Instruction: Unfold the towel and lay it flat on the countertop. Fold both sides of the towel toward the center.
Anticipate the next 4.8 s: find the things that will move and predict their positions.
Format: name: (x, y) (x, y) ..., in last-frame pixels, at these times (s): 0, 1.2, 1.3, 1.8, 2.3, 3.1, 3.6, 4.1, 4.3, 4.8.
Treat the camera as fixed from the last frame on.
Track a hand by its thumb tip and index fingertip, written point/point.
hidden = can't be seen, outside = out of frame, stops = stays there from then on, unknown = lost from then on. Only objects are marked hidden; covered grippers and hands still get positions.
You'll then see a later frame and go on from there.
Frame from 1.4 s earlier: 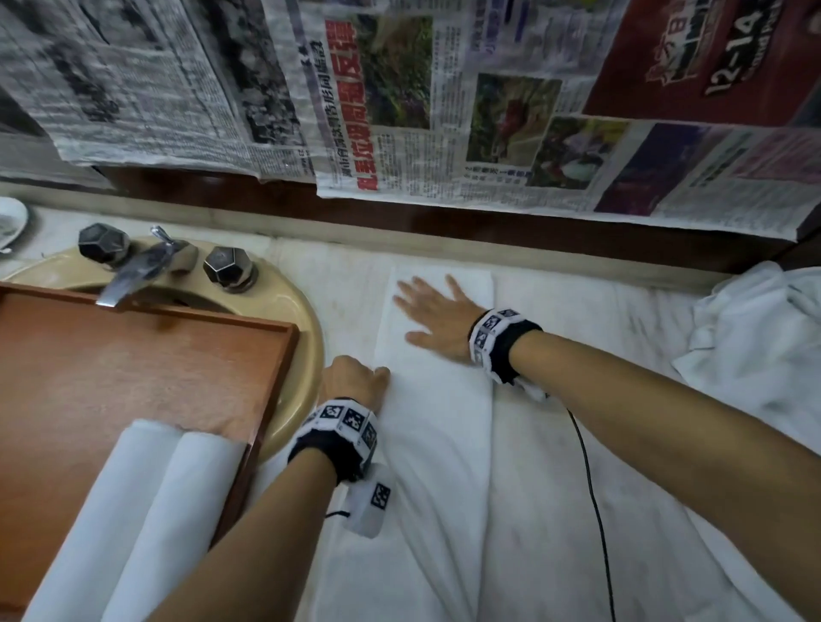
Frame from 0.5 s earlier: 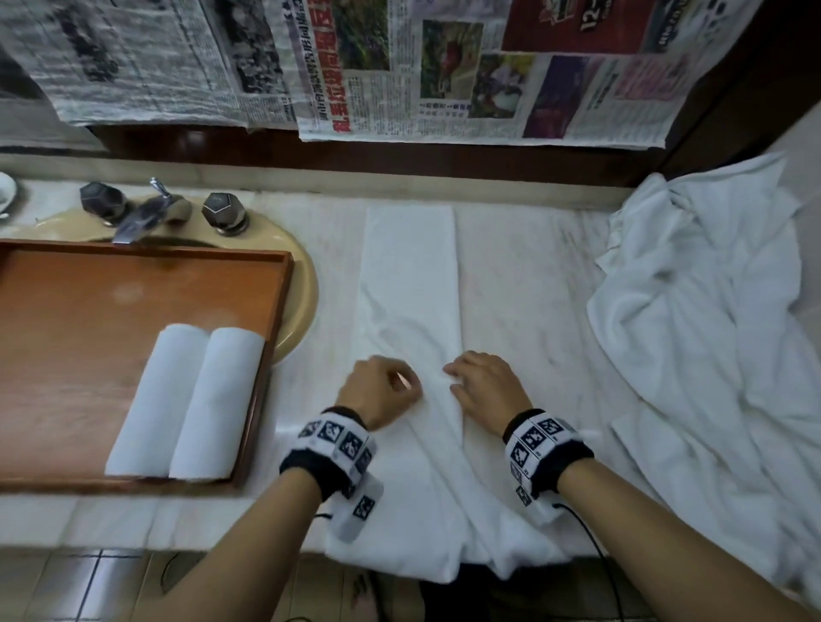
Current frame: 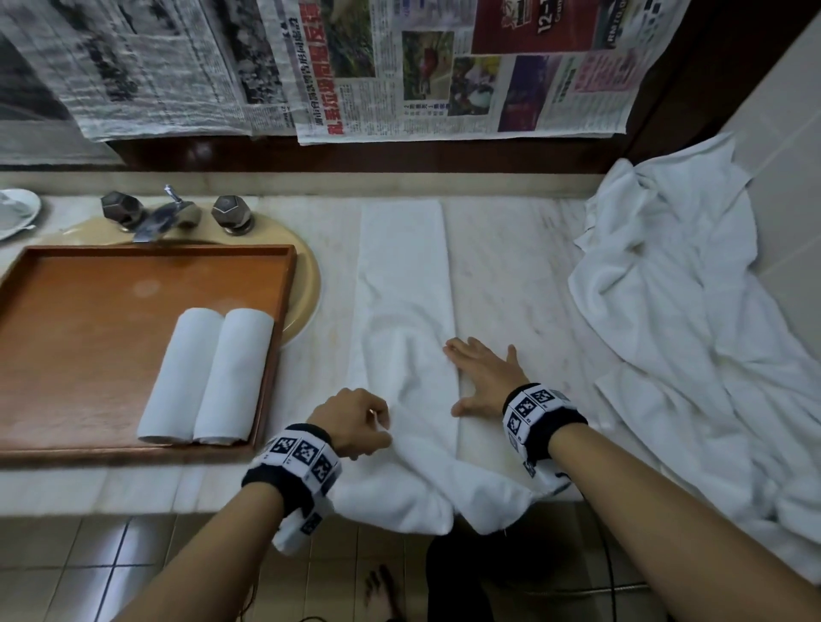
left hand: (386, 439)/(388, 431) (384, 509)/(352, 472) (386, 480)/(351, 467) (360, 484)/(342, 496) (360, 488)/(343, 502) (347, 493)/(343, 501) (350, 473)/(340, 484) (358, 454)/(349, 468) (360, 436)/(349, 440) (360, 388)/(343, 383)
right hand: (450, 411)/(447, 345) (460, 407)/(456, 366) (453, 427)/(465, 423) (456, 456)/(466, 473) (451, 475)/(461, 493) (448, 460)/(463, 436) (455, 463)/(459, 447) (448, 455)/(440, 444) (451, 440)/(441, 431) (451, 395)/(439, 386)

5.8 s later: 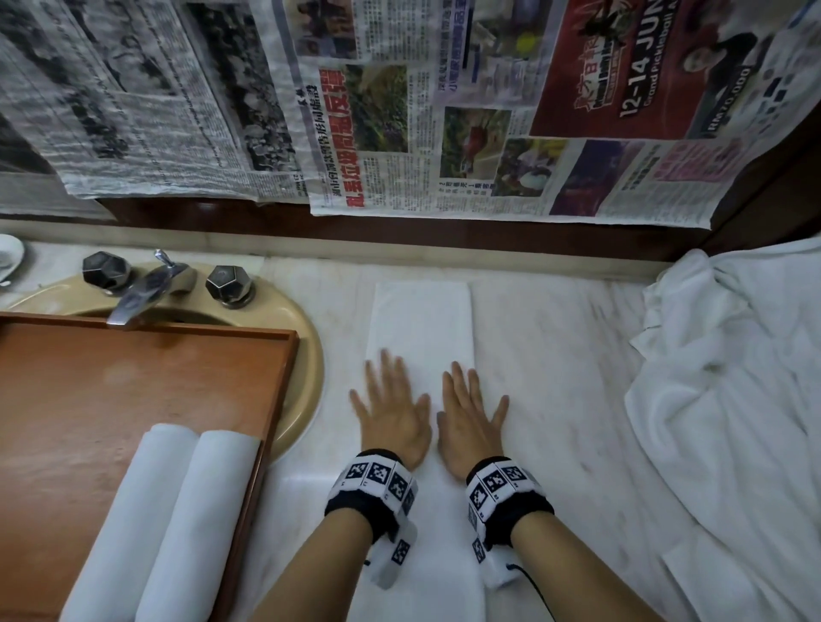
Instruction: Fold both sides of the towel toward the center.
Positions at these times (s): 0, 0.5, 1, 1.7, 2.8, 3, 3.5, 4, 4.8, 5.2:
white hand towel: (423, 455) (415, 432) (425, 411) (422, 444) (417, 498) (419, 495) (421, 443) (422, 464) (420, 479) (418, 482)
left hand: (420, 392)/(389, 356) (397, 330)/(369, 314) (413, 362)/(406, 328) (409, 440)/(395, 398) (336, 603)/(314, 547) (393, 611)/(382, 546) (393, 492)/(387, 439) (398, 598)/(387, 526) (330, 621)/outside outside/(338, 580)
right hand: (443, 411)/(450, 370) (442, 401)/(461, 364) (446, 359)/(467, 329) (446, 441)/(466, 400) (484, 609)/(518, 557) outside/(451, 556) (436, 503)/(452, 451) (422, 605)/(442, 534) outside outside/(419, 611)

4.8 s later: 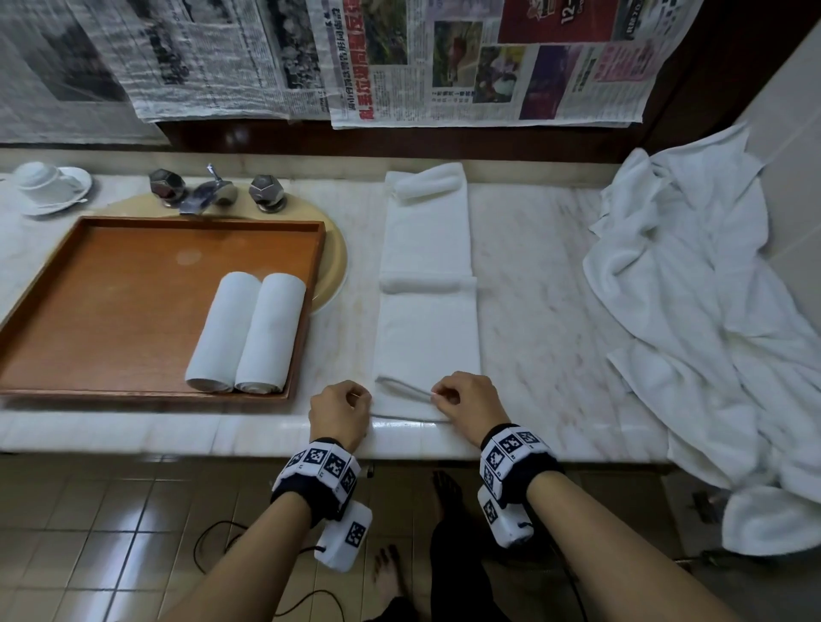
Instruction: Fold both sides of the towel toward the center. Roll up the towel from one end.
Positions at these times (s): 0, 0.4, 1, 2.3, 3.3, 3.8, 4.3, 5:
white hand towel: (427, 295) (426, 296) (429, 317) (427, 302) (428, 311) stops
left hand: (367, 399)/(371, 403) (355, 394)/(372, 371) (414, 360)/(403, 336) (421, 282)/(416, 257) (392, 402)/(386, 366) (395, 442)/(391, 431) (384, 424)/(381, 420) (380, 414)/(381, 418)
right hand: (433, 396)/(432, 397) (445, 414)/(431, 392) (453, 374)/(437, 351) (437, 300)/(441, 269) (466, 408)/(476, 369) (456, 443)/(453, 434) (477, 428)/(472, 427) (482, 417)/(475, 422)

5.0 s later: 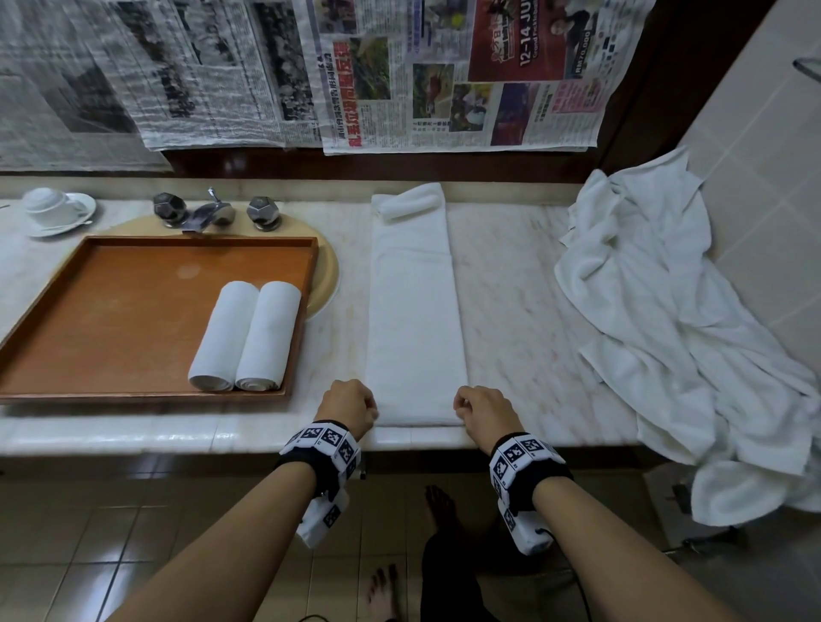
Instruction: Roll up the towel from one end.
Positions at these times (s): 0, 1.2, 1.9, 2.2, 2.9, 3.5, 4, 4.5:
left hand: (372, 408)/(373, 412) (379, 398)/(382, 391) (392, 407)/(389, 398) (387, 398)/(386, 393) (391, 399)/(390, 400) (391, 393)/(393, 382) (392, 389)/(396, 388) (393, 390)/(398, 379)
right hand: (467, 407)/(460, 413) (459, 402)/(458, 401) (450, 412)/(450, 405) (451, 402)/(446, 398) (444, 409)/(446, 405) (451, 398)/(446, 392) (444, 400)/(442, 399) (449, 394)/(437, 385)

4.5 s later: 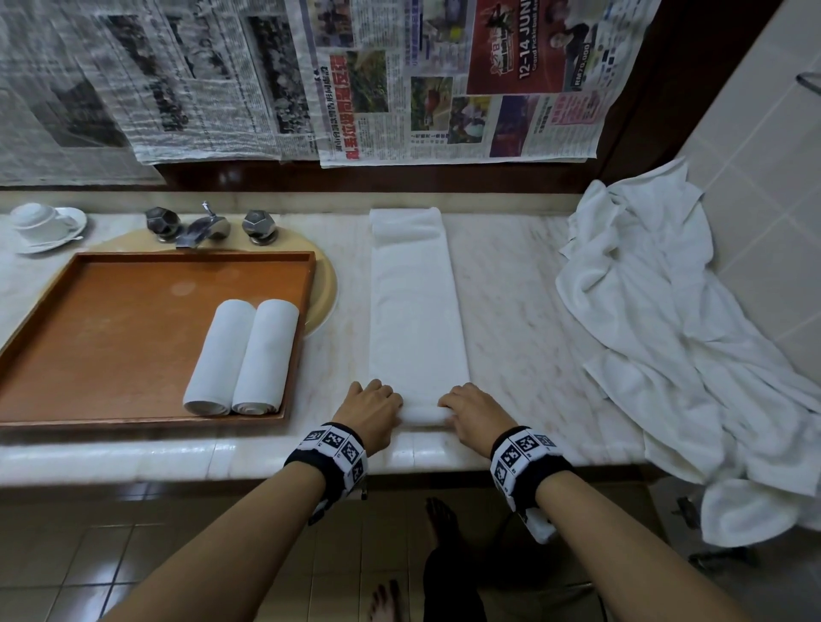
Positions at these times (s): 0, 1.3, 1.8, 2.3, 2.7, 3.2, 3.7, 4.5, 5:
white hand towel: (417, 326) (418, 328) (416, 324) (414, 332) (415, 333) (414, 332) (415, 333) (417, 342) (418, 341)
left hand: (395, 411)/(399, 399) (392, 411)/(405, 397) (391, 392)/(404, 391) (405, 422)/(408, 420) (398, 446)/(419, 412) (394, 435)/(414, 403) (395, 410)/(413, 391) (405, 430)/(419, 399) (405, 420)/(421, 391)
right hand: (452, 414)/(439, 405) (448, 418)/(433, 402) (439, 445)/(429, 417) (444, 414)/(423, 401) (444, 415)/(423, 392) (437, 413)/(422, 399) (439, 409)/(424, 401) (440, 403)/(422, 379) (440, 399)/(420, 378)

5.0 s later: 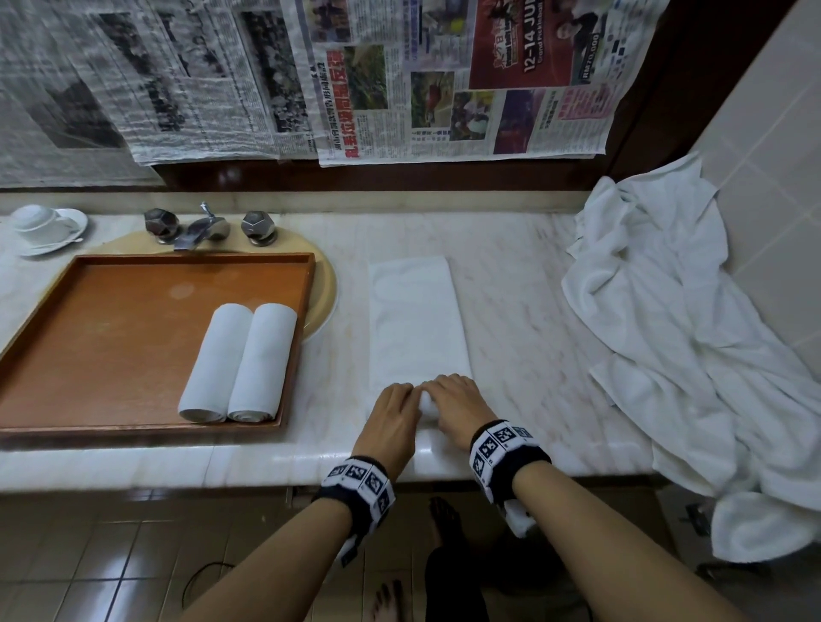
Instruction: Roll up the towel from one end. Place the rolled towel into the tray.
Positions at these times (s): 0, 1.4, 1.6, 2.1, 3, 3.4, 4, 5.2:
white hand towel: (418, 346) (421, 358) (420, 358) (419, 364) (422, 349) (424, 335) (425, 319) (376, 289)
left hand: (405, 428)/(420, 398) (397, 446)/(417, 402) (402, 421)/(417, 400) (401, 435)/(417, 391) (400, 388)/(417, 365) (411, 360)/(421, 333) (421, 360)/(412, 302) (370, 317)/(359, 281)
right hand: (440, 406)/(419, 384) (436, 403)/(421, 379) (429, 425)/(433, 386) (440, 382)/(428, 369) (442, 387)/(432, 350) (437, 392)/(432, 342) (435, 367)/(434, 308) (366, 316)/(374, 277)

